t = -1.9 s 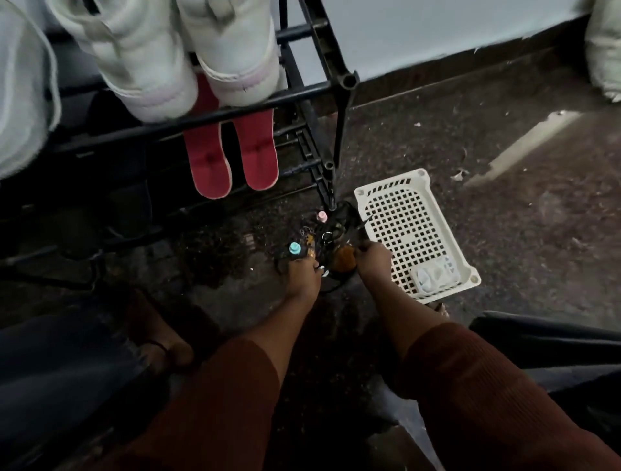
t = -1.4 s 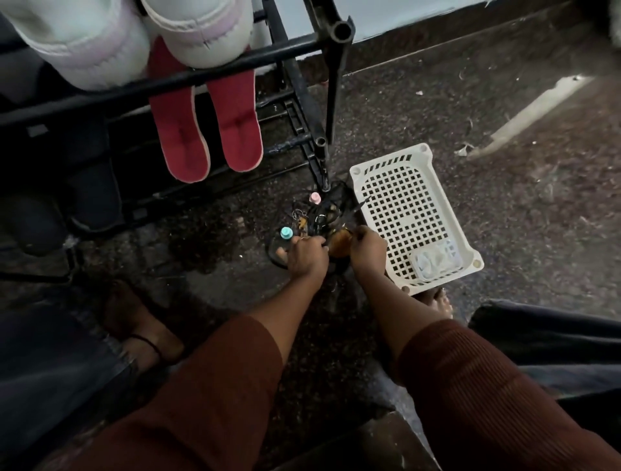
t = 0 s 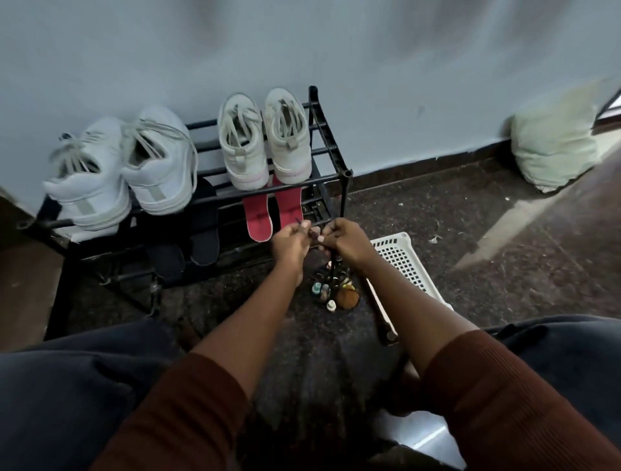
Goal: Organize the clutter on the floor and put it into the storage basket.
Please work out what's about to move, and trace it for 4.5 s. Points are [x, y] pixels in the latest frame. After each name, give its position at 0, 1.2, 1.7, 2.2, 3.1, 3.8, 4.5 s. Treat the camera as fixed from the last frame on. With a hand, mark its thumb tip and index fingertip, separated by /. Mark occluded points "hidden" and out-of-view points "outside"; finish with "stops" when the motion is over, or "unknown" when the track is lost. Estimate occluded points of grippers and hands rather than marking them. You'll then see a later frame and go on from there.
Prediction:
black shoelace: [325, 254] [307, 257] [311, 263] [317, 270] [297, 263] [305, 265] [293, 288]
left hand: [306, 224]/[311, 226] [304, 241]/[306, 260] [258, 273]/[259, 282] [268, 276]/[267, 275] [258, 303]/[249, 312] [306, 266]/[308, 271] [268, 284]/[268, 276]
right hand: [320, 241]/[326, 238] [307, 246]/[309, 244] [341, 253]/[341, 259] [329, 247]/[330, 253] [334, 234]/[336, 237] [312, 255]/[312, 258] [317, 245]/[318, 248]

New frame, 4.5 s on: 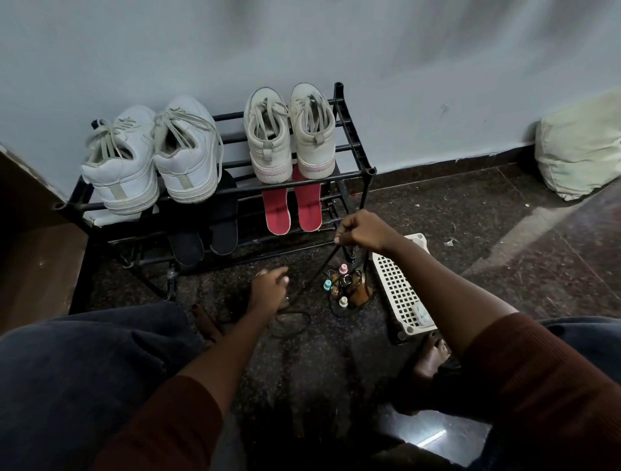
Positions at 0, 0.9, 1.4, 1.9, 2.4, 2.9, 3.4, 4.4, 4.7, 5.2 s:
black shoelace: [310, 282] [300, 278] [305, 301] [301, 301] [297, 314] [312, 289] [317, 293] [319, 277] [307, 273] [300, 291]
left hand: [285, 276]/[285, 268] [268, 286]/[266, 290] [325, 270]/[325, 264] [299, 278]/[296, 283] [286, 266]/[278, 248] [313, 250]/[319, 249] [321, 252]/[326, 251] [293, 233]/[301, 233] [262, 250]/[260, 242] [240, 254]/[239, 249]
right hand: [337, 240]/[338, 243] [349, 252]/[346, 253] [330, 262]/[328, 265] [347, 259]/[347, 264] [358, 261]/[345, 263] [331, 248]/[323, 246] [332, 247]/[332, 237] [314, 254]/[310, 268] [328, 273]/[331, 284] [349, 269]/[347, 269]

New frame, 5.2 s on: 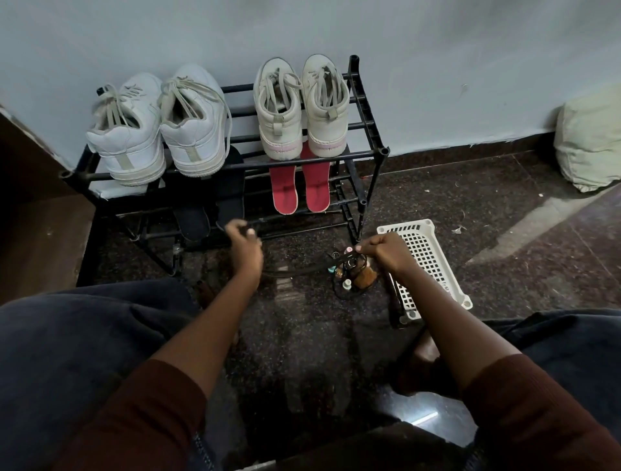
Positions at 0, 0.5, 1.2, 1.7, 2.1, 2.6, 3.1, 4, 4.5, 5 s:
black shoelace: [306, 271] [324, 277] [316, 262] [310, 263] [325, 291] [315, 296] [322, 296] [323, 279] [324, 281] [320, 243]
left hand: [246, 231]/[246, 227] [333, 268]/[329, 265] [283, 278]/[274, 282] [256, 288]/[253, 290] [317, 279]/[308, 260] [326, 272]/[326, 283] [313, 253]/[315, 241] [322, 239]/[336, 244] [323, 235]/[334, 240] [315, 224]/[325, 233]
right hand: [356, 251]/[354, 251] [335, 257]/[330, 256] [355, 240]/[356, 242] [372, 233]/[371, 232] [337, 254]/[337, 254] [336, 260]/[335, 258] [347, 247]/[341, 249] [336, 233]/[330, 231] [335, 231]/[340, 231] [312, 251]/[304, 240]

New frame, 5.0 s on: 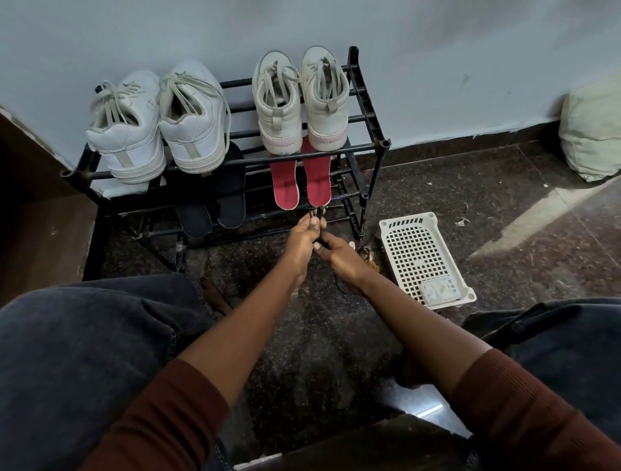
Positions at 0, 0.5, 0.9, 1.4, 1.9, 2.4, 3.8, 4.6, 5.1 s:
black shoelace: [321, 238] [337, 285] [321, 258] [318, 267] [317, 263] [319, 274] [342, 280] [390, 245] [432, 242]
left hand: [316, 218]/[327, 228] [308, 218]/[320, 227] [290, 223]/[303, 229] [286, 228]/[295, 242] [268, 231]/[273, 245] [291, 233]/[299, 242] [328, 236]/[338, 240] [393, 229]/[401, 233] [424, 235]/[426, 233]
right hand: [313, 246]/[305, 235] [319, 241]/[312, 252] [321, 256]/[321, 267] [341, 264]/[340, 271] [360, 260]/[357, 265] [352, 249]/[344, 250] [339, 228]/[345, 232] [392, 256]/[396, 257] [443, 255]/[439, 254]

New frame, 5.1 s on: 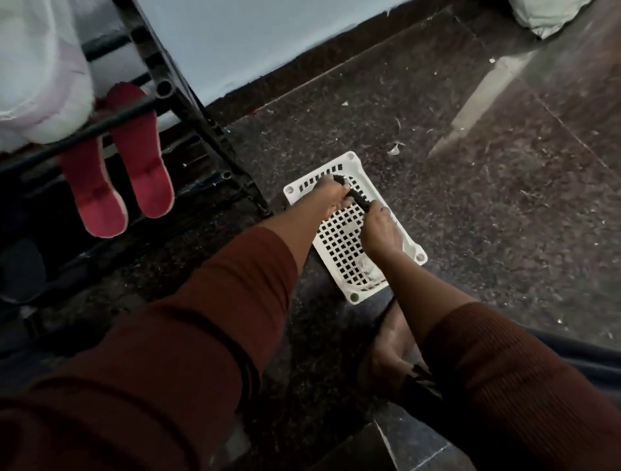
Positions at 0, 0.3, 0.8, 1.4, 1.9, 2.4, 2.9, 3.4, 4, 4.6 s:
black shoelace: hidden hidden hidden [269, 253] [264, 244] [240, 257] [153, 280] [207, 324] [202, 337] [244, 366]
left hand: [345, 190]/[348, 185] [358, 188]/[356, 183] [351, 184]/[342, 168] [277, 275]/[278, 271] [254, 263]/[257, 255] [213, 248]/[231, 251] [85, 258]/[78, 266] outside [167, 317]/[108, 325] [189, 324]/[141, 316]
right hand: [373, 216]/[369, 214] [379, 216]/[375, 214] [380, 226]/[381, 209] [309, 271]/[310, 276] [278, 236]/[286, 238] [249, 261]/[248, 259] [164, 290]/[187, 287] [258, 294]/[267, 335] [199, 317]/[198, 312] [198, 327]/[196, 323]

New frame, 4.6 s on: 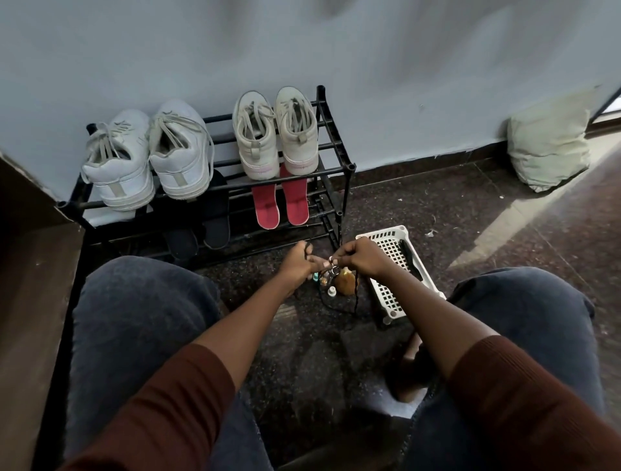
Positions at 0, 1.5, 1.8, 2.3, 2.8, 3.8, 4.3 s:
black shoelace: [351, 291] [317, 278] [316, 267] [317, 262] [327, 269] [283, 275] [307, 263]
left hand: [326, 266]/[311, 253] [323, 266]/[310, 257] [301, 272]/[301, 270] [256, 274]/[257, 275] [324, 268]/[310, 258] [265, 271]/[253, 264] [244, 279]/[233, 272]
right hand: [336, 264]/[334, 263] [330, 263]/[328, 262] [337, 259]/[336, 261] [354, 246]/[352, 248] [329, 259]/[327, 260] [366, 239]/[364, 241] [398, 237]/[395, 238]

